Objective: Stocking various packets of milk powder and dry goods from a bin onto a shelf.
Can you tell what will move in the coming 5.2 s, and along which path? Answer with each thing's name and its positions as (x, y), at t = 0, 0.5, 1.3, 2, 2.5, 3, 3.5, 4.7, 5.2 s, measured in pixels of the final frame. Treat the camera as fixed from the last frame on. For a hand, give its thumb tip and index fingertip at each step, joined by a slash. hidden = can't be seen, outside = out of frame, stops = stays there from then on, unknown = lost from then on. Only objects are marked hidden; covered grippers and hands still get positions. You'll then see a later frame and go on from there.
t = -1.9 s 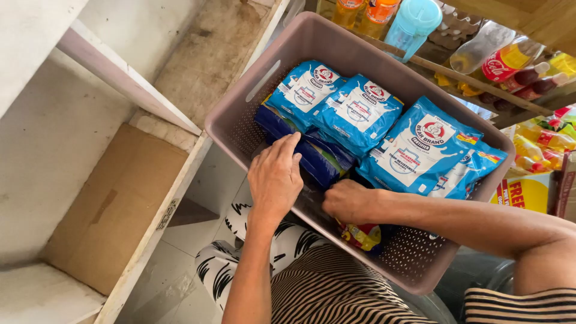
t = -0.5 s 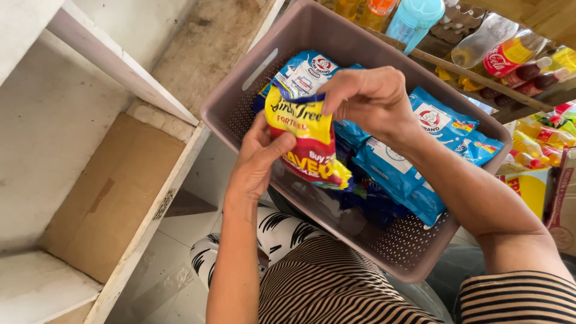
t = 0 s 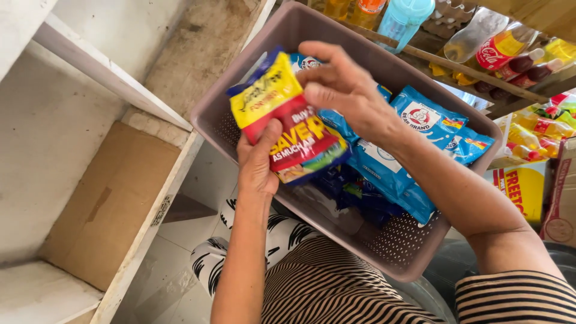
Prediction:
Birch Tree milk packet with SAVE label: (288, 121) (277, 122) (277, 126) (287, 119) (284, 119) (310, 101) (254, 95) outside outside
left hand: (276, 121)/(269, 108) (283, 129)/(268, 110) (268, 122)/(257, 113) (255, 113)/(258, 112) (241, 112)/(248, 111) unknown
right hand: (308, 89)/(306, 49) (293, 154)/(284, 117) (289, 142)/(283, 122) (298, 129)/(297, 120) (299, 128)/(300, 120) (314, 104)/(307, 89) (278, 110)/(268, 89) outside outside

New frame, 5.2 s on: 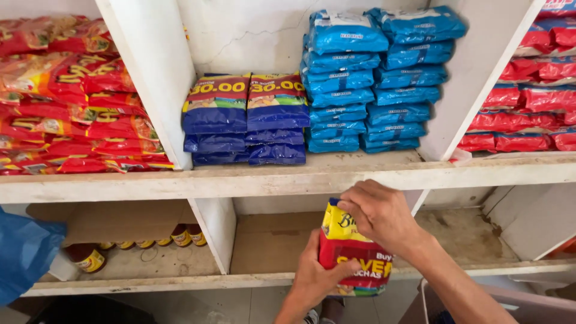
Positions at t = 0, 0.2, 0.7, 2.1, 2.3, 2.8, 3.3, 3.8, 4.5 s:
Birch Tree milk packet with SAVE label: (356, 250) (338, 233) (319, 223) (227, 126) (226, 104) (213, 83) (217, 85) (225, 82) (219, 94)
left hand: (359, 269)/(340, 235) (339, 246)/(321, 223) (307, 227)/(278, 201) (225, 147)/(207, 119) (223, 121)/(203, 90) (195, 107)/(194, 97) (220, 129)/(209, 93) (215, 113)/(210, 83) (249, 57)/(242, 46)
right hand: (343, 204)/(348, 200) (370, 184)/(379, 170) (338, 240)/(343, 219) (263, 182)/(276, 134) (261, 142)/(263, 115) (241, 107)/(243, 86) (244, 105)/(251, 86) (256, 107)/(256, 92) (279, 176)/(271, 154)

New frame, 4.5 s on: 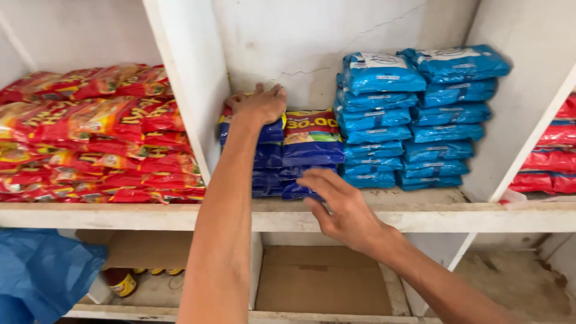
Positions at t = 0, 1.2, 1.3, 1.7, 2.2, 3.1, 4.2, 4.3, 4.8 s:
left hand: (283, 89)/(277, 80) (287, 104)/(294, 90) (288, 103)/(291, 89) (287, 98)/(271, 102) (265, 183)/(286, 133) outside outside outside outside
right hand: (308, 200)/(301, 179) (456, 304)/(450, 274) (450, 315)/(442, 286) outside outside outside outside outside outside

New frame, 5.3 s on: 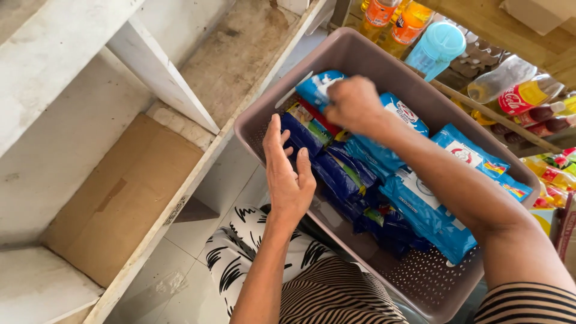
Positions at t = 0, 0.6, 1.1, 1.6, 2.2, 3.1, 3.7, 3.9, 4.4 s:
light blue Bear Brand milk packet: (324, 92) (428, 71) (415, 133) stops
Birch Tree milk packet with 30.00 label: (306, 124) (306, 124) (306, 124) (306, 124) (332, 88) (264, 178) (201, 225) (173, 220) hidden
left hand: (304, 150)/(273, 116) (307, 151)/(279, 114) (296, 149)/(262, 118) (299, 149)/(266, 118) (300, 140)/(267, 112) (261, 151)/(257, 124) (232, 159)/(188, 105) (249, 158)/(194, 112) (225, 160)/(177, 124)
right hand: (331, 108)/(337, 103) (465, 82)/(462, 72) (381, 147)/(381, 131) (319, 166)/(304, 146) (354, 104)/(346, 90) (353, 171)/(344, 119) (292, 144)/(280, 123) (277, 135)/(274, 109) (275, 102)/(254, 50)

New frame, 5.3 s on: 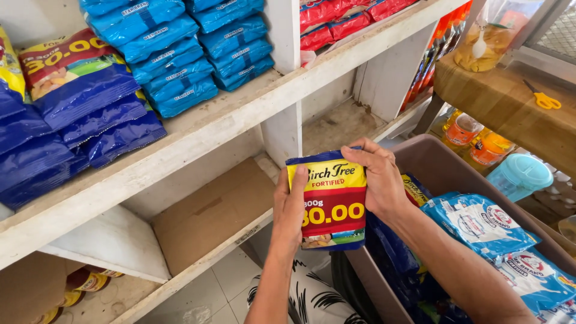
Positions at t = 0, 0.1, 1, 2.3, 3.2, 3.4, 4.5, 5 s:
Birch Tree milk packet with 30.00 label: (328, 202) (327, 200) (256, 184) outside (19, 60) (23, 64) (38, 59) (35, 62)
left hand: (300, 168)/(308, 167) (295, 167)/(305, 167) (242, 185)/(216, 162) outside outside outside (1, 36)/(1, 59) outside
right hand: (346, 150)/(348, 152) (341, 149)/(343, 150) (287, 184)/(292, 144) (84, 95)/outside (50, 75)/(0, 47) (45, 73)/(6, 52) (50, 74)/(11, 53) (91, 109)/(3, 59)

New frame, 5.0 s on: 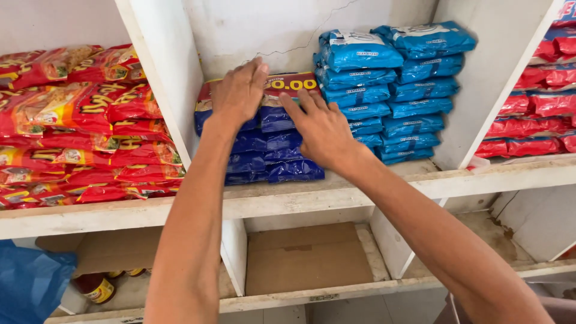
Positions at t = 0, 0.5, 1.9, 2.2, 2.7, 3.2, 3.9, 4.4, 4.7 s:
left hand: (263, 66)/(259, 59) (303, 80)/(303, 76) (425, 286)/(423, 252) outside/(437, 292) outside/(431, 307) outside outside/(501, 304) (499, 318)/(478, 289) (500, 317)/(477, 288)
right hand: (305, 141)/(283, 96) (343, 220)/(326, 202) (431, 272)/(427, 262) (445, 311)/(441, 298) outside/(433, 308) outside outside outside outside

